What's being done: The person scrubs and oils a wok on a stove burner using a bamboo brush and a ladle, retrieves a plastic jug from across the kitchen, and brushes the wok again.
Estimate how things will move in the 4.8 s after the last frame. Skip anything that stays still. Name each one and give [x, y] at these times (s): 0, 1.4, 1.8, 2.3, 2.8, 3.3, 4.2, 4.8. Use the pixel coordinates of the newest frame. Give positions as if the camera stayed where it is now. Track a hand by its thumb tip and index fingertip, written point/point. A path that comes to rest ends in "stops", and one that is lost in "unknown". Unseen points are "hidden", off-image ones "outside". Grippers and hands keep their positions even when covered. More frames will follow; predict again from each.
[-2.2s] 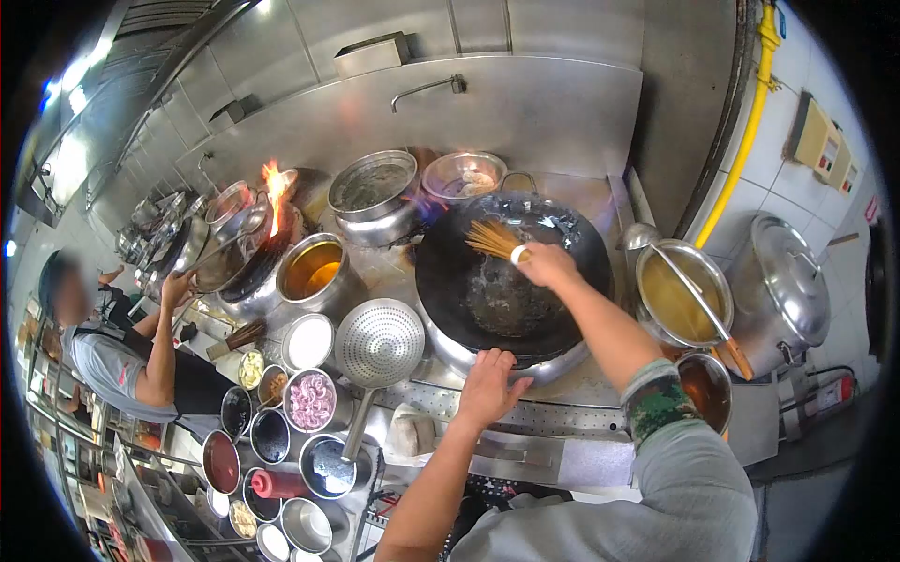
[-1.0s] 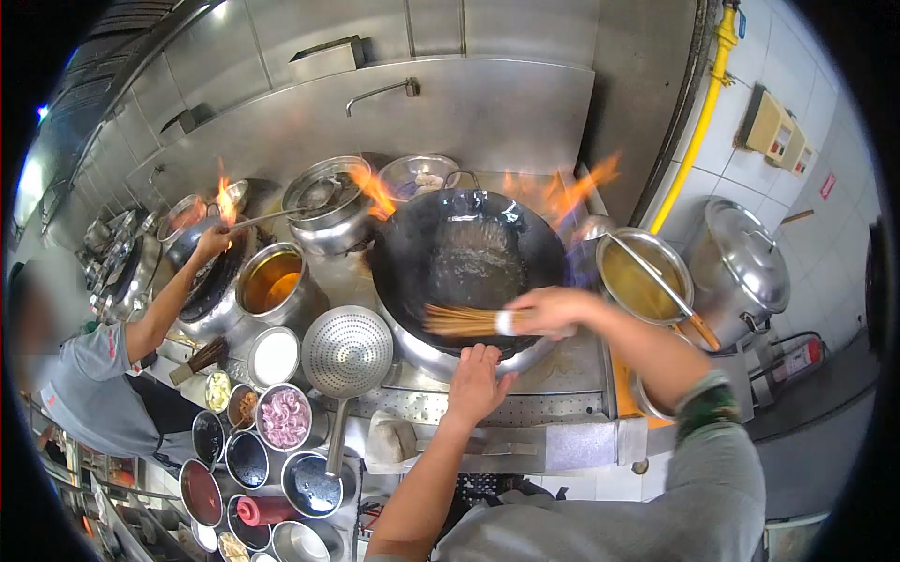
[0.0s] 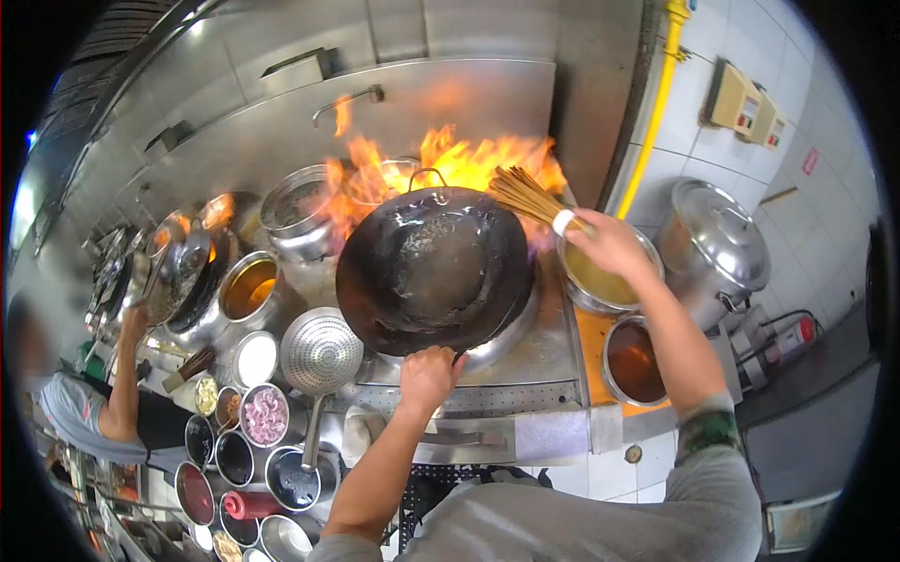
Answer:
black wok: [433, 271] [434, 292] [440, 277] stops
bamboo wok brush: [540, 205] [549, 377] stops
long steel ladle with wooden handle: hidden [609, 253] [601, 243] [318, 192] [297, 211] [297, 197] [563, 245] [606, 257]
left hand: [465, 359]/[446, 366] [463, 377]/[443, 379] [477, 357]/[463, 349] [356, 489]/[330, 476] [297, 534]/[281, 527] [314, 501]/[304, 495] [463, 426]/[454, 412] [477, 435]/[467, 423]
right hand: [572, 234]/[576, 217] [664, 320]/[671, 303] [649, 307]/[648, 302] [357, 231]/[353, 223] [310, 236]/[309, 241] [320, 188]/[320, 194] [633, 329]/[624, 296] [644, 344]/[643, 322]

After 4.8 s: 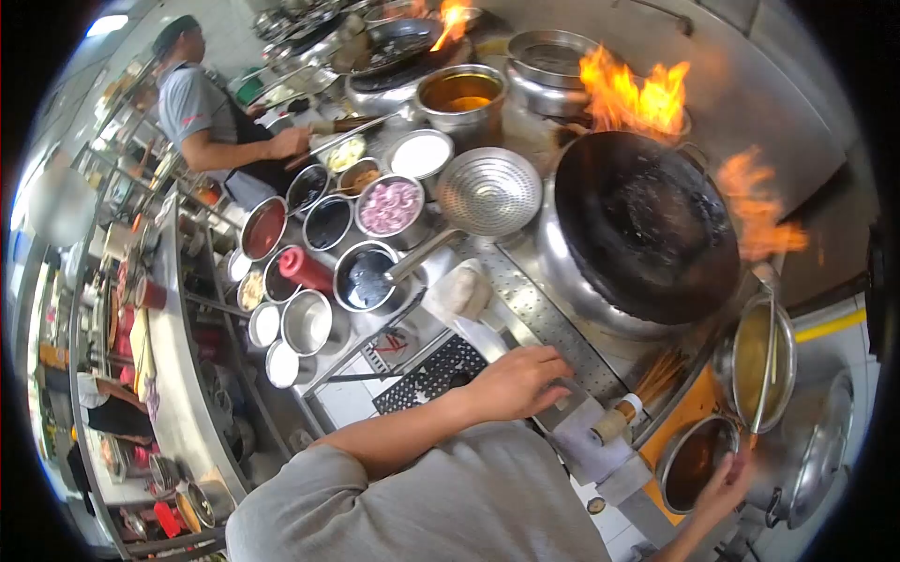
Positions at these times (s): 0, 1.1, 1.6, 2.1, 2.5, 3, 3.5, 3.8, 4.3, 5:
bamboo wok brush: [640, 398] [683, 276] [645, 207] [663, 218] [652, 209] [648, 206] [643, 226] [642, 183] [752, 239] hidden
long steel ladle with wooden handle: [769, 358] hidden hidden hidden [768, 340] stops
left hand: [563, 393]/[566, 373] [363, 359]/[371, 364] [315, 350]/[320, 354] [318, 354]/[330, 358] [309, 266]/[280, 245] [315, 250]/[288, 241] [304, 263]/[263, 248] [378, 263]/[354, 223] [633, 320]/[622, 303] unknown
right hand: [720, 459]/[738, 442] [695, 341]/[715, 316] [666, 226]/[672, 216] [684, 243]/[689, 226] [674, 239]/[682, 221] [665, 241]/[675, 221] [666, 266]/[673, 241] [653, 230]/[662, 213] [769, 283]/[775, 264] unknown

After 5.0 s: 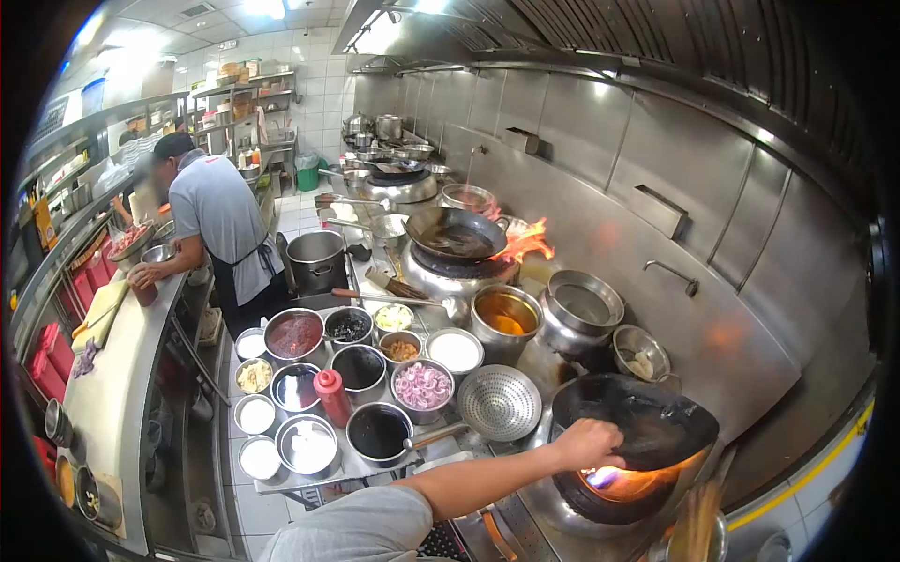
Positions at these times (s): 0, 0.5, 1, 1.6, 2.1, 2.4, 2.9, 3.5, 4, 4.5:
black wok: hidden hidden hidden [612, 444] [612, 414] stops

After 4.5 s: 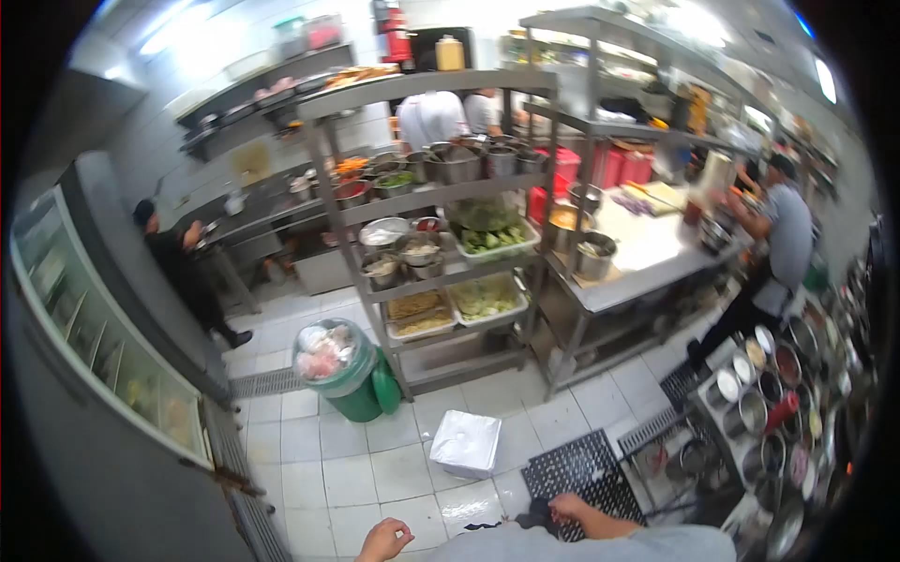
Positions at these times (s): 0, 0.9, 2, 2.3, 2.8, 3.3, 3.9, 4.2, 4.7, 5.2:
left hand: [411, 536]/[406, 534] [324, 546]/[329, 550] [270, 486]/[272, 490] [279, 453]/[281, 456] [283, 400]/[285, 403] [295, 399]/[295, 401] [323, 407]/[324, 409] [348, 415]/[346, 417] [365, 407]/[363, 407] [362, 414]/[361, 416]
right hand: [549, 505]/[549, 512] [468, 464]/[473, 469] [414, 475]/[419, 480] [435, 497]/[438, 503] [398, 513]/[399, 518] [371, 531]/[371, 533] [416, 538]/[415, 541] [480, 545]/[478, 547] [470, 557]/[466, 558] [488, 553]/[485, 555]

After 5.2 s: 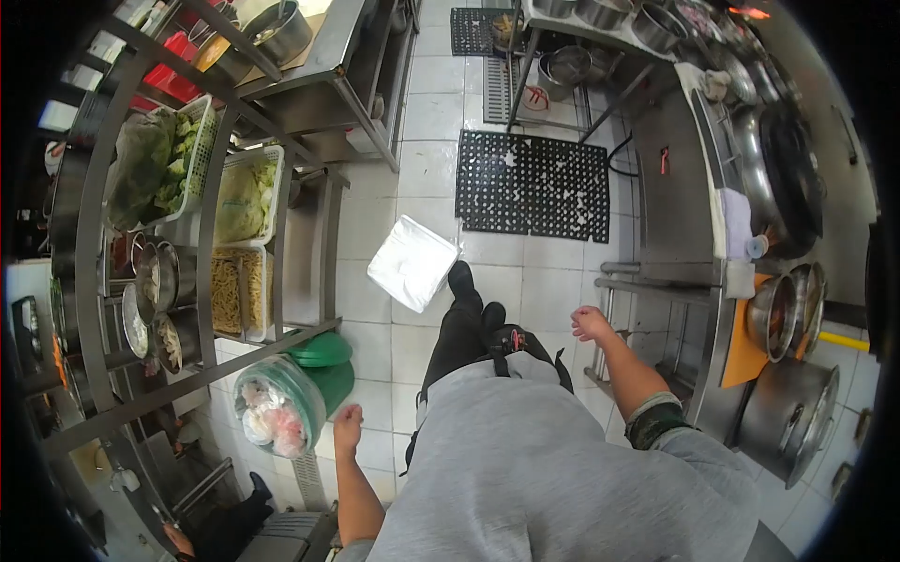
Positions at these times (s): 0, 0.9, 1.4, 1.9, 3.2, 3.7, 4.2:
square silver tin with red trim: [413, 263] [413, 263] [415, 267] [417, 254] [404, 237] stops
white plastic jug: [366, 139] [366, 139] [366, 139] [366, 139] [377, 137] [425, 143] [541, 133]
red jug cap: hidden hidden hidden hidden hidden [404, 124] [510, 81]
left hand: [358, 409]/[359, 408] [337, 276]/[340, 281] [368, 267]/[372, 277] [383, 233]/[379, 242] [372, 61]/[360, 28] [366, 64]/[362, 37] [485, 64]/[484, 30]
right hand: [571, 315]/[570, 317] [485, 280]/[485, 289] [453, 254]/[454, 256] [457, 273]/[454, 270] [368, 125]/[368, 123] [423, 136]/[426, 129] [544, 110]/[560, 105]

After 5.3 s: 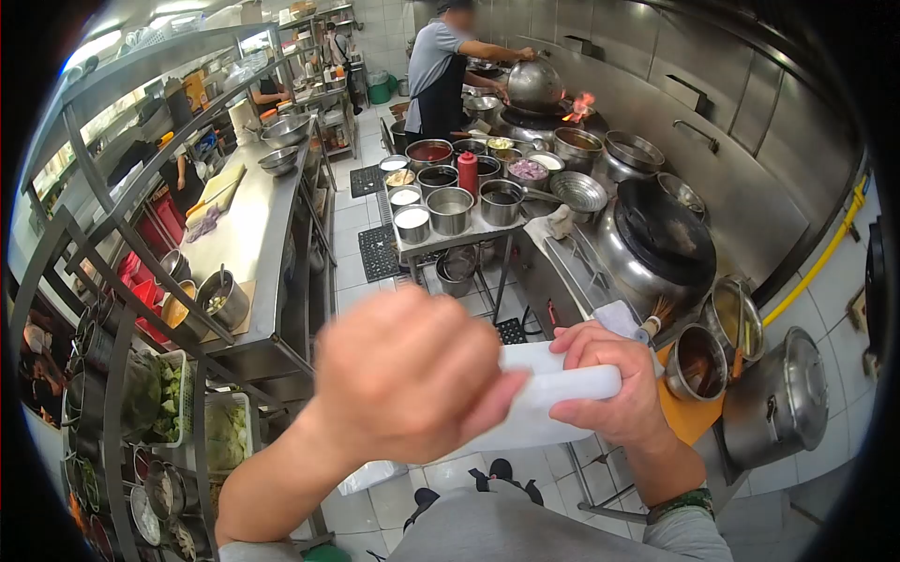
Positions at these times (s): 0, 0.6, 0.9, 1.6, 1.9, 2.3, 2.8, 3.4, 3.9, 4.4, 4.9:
white plastic jug: [527, 398] [678, 375] [699, 362] [710, 336] [706, 323] [700, 320] [648, 343] [630, 333] [642, 311] [634, 318] [441, 399]
red jug cap: hidden hidden hidden hidden hidden hidden hidden [329, 462] [319, 443] [305, 445] [323, 438]
left hand: [498, 367]/[466, 347] [317, 405]/[320, 420] [324, 437]/[327, 452] [344, 447]/[343, 457] [336, 447]/[335, 458] [337, 447]/[333, 450] [338, 450]/[338, 460] [344, 453]/[328, 451] [339, 450]/[307, 433] [325, 451]/[290, 431] [374, 484]/[298, 412]
right hand: [541, 420]/[577, 394] [754, 432]/[752, 414] [779, 431]/[775, 430] [771, 447]/[787, 445] [775, 435]/[788, 433] [782, 445]/[789, 434] [755, 400]/[744, 383] [751, 395]/[744, 404] [730, 437]/[758, 438] [740, 501]/[750, 470] [445, 462]/[493, 419]

